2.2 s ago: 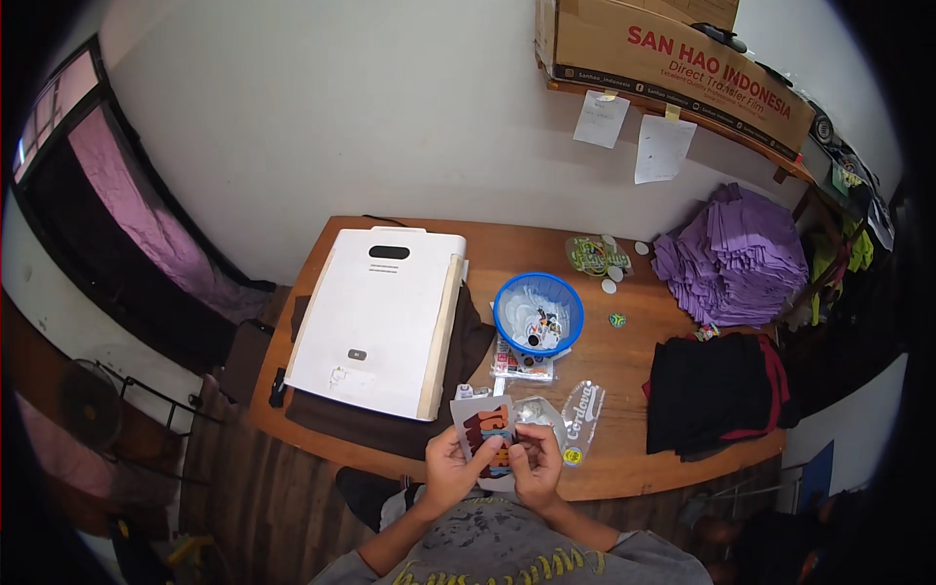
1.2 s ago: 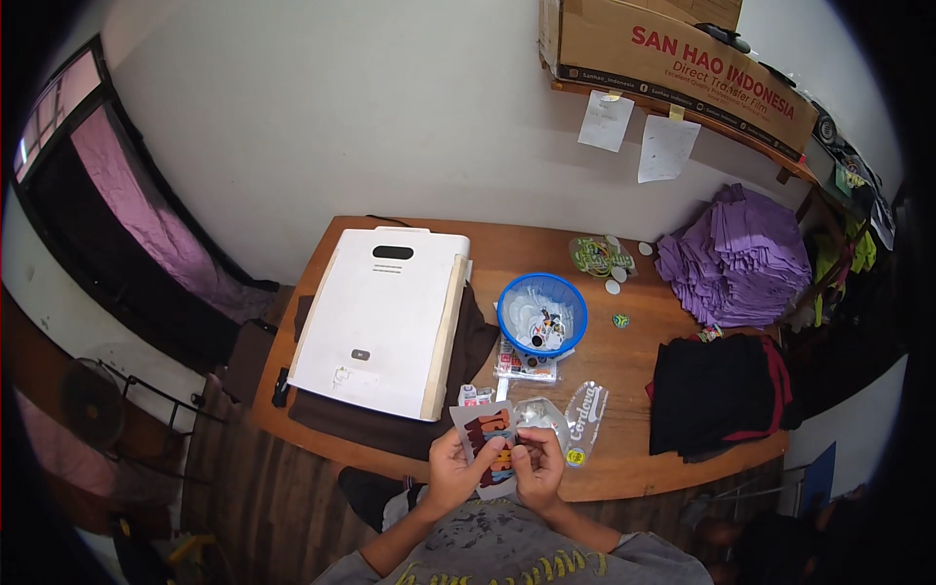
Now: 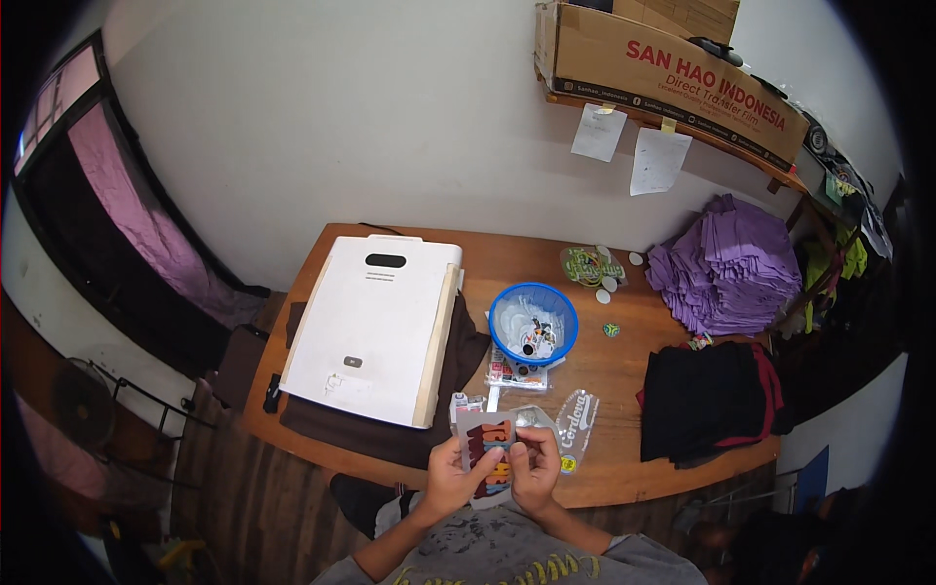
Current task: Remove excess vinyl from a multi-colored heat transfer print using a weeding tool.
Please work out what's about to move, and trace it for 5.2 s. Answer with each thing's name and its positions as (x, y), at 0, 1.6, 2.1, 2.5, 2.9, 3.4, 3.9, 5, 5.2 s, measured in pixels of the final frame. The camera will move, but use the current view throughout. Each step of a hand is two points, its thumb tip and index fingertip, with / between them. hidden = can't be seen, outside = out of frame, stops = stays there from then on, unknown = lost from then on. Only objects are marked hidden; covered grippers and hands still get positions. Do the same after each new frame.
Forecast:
multi-colored TEACHER transfer print sheet: (488, 456) (487, 457) (488, 457) (489, 458) (492, 459) (491, 449) (474, 447) (468, 437) (470, 439)
small black weeding snips: (524, 445) (521, 443) (521, 442) (524, 441) (527, 440) (529, 435) (508, 449) stops
right hand: (507, 449)/(513, 431) (505, 448)/(511, 429) (506, 448)/(512, 429) (508, 446)/(515, 428) (512, 445)/(517, 426) (517, 446)/(520, 425) (492, 457)/(496, 432) stops

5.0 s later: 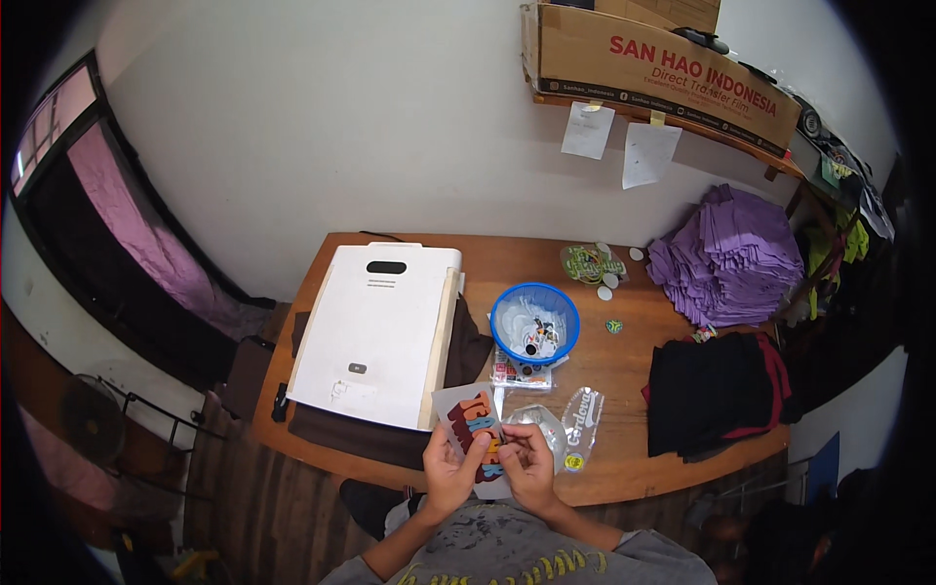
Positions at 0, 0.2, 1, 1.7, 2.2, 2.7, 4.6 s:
left hand: (479, 437)/(466, 413) (480, 440)/(467, 414) (482, 445)/(472, 420) (483, 447)/(473, 421) (484, 448)/(476, 424) (485, 446)/(477, 421) (490, 450)/(484, 427)

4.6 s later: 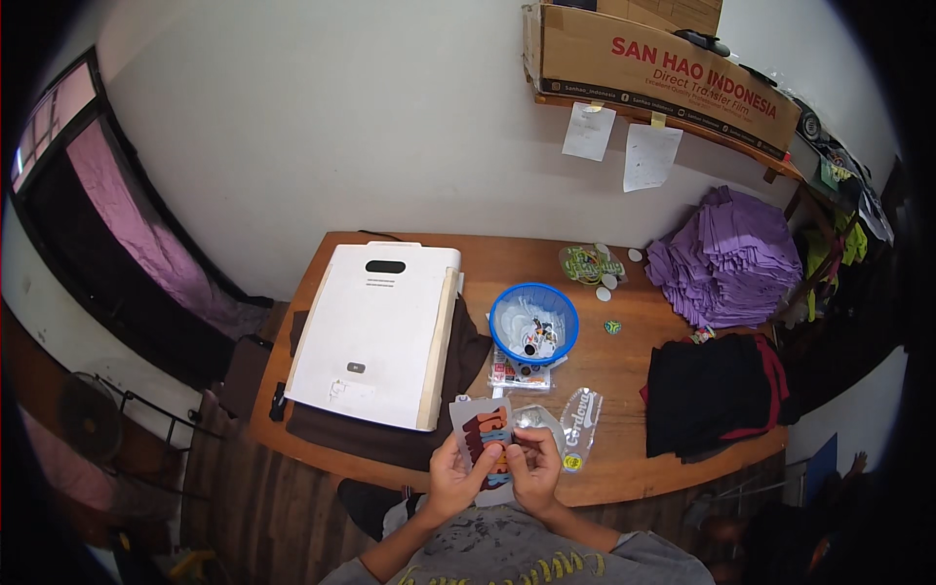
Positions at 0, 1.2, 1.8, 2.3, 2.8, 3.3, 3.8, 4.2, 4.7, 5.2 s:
multi-colored TEACHER transfer print sheet: (487, 449) (479, 443) (463, 431) (465, 426) (470, 418) (468, 439) (470, 447) (475, 452) stops
small black weeding snips: (521, 445) (539, 428) (531, 446) (551, 432) (568, 418) (573, 418) (525, 451) (517, 442) (507, 442) (508, 440)
left hand: (489, 450)/(482, 427) (483, 446)/(475, 422) (454, 429)/(447, 411) (437, 422)/(437, 408) (434, 423)/(427, 404) (438, 428)/(432, 412) (465, 439)/(459, 422) (470, 443)/(467, 430) (476, 443)/(474, 428) (480, 442)/(479, 430)
right hand: (503, 449)/(512, 431) (543, 423)/(532, 413) (498, 462)/(501, 441) (522, 444)/(528, 422) (537, 429)/(545, 411) (560, 425)/(546, 407) (496, 459)/(495, 445) (514, 444)/(496, 421) (496, 451)/(494, 427) (498, 449)/(498, 425)

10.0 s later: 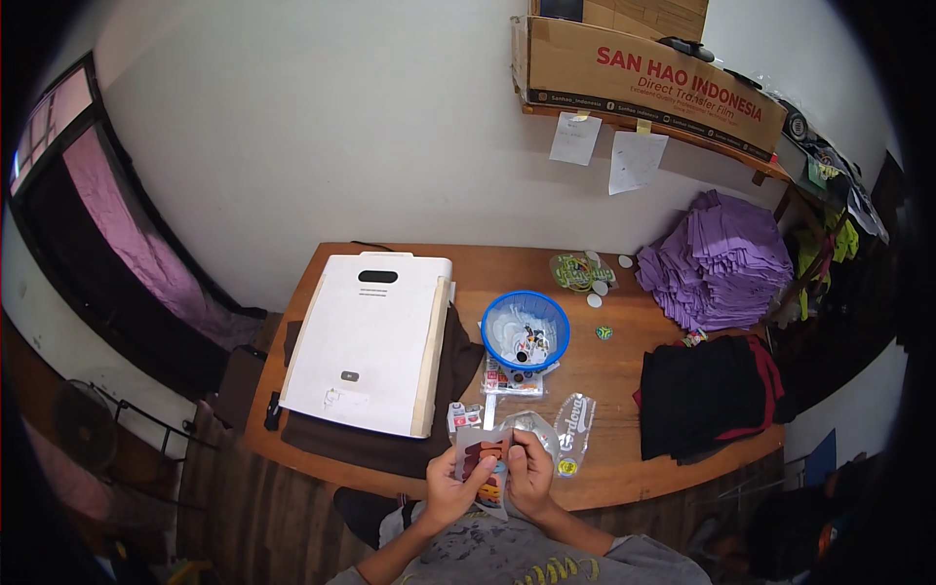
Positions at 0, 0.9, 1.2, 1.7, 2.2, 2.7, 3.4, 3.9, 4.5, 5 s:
multi-colored TEACHER transfer print sheet: (486, 469) (486, 469) (487, 468) (487, 467) (486, 468) (488, 467) (485, 467) (480, 460) (481, 460) (509, 443)
small black weeding snips: (515, 443) (513, 442) (515, 442) (517, 440) (515, 439) (515, 439) (521, 433) (539, 423) (530, 428) (567, 402)
left hand: (484, 460)/(484, 449) (484, 460)/(485, 448) (485, 458)/(486, 447) (484, 457)/(484, 445) (485, 458)/(485, 446) (486, 458)/(487, 445) (484, 457)/(485, 445) (478, 449)/(479, 437) (480, 452)/(481, 438) (500, 473)/(497, 461)
right hand: (506, 449)/(498, 435) (505, 449)/(498, 435) (508, 447)/(499, 433) (512, 447)/(501, 432) (510, 446)/(498, 431) (509, 447)/(498, 433) (517, 440)/(506, 428) (521, 428)/(521, 423) (503, 428)/(508, 414) (544, 407)/(549, 402)

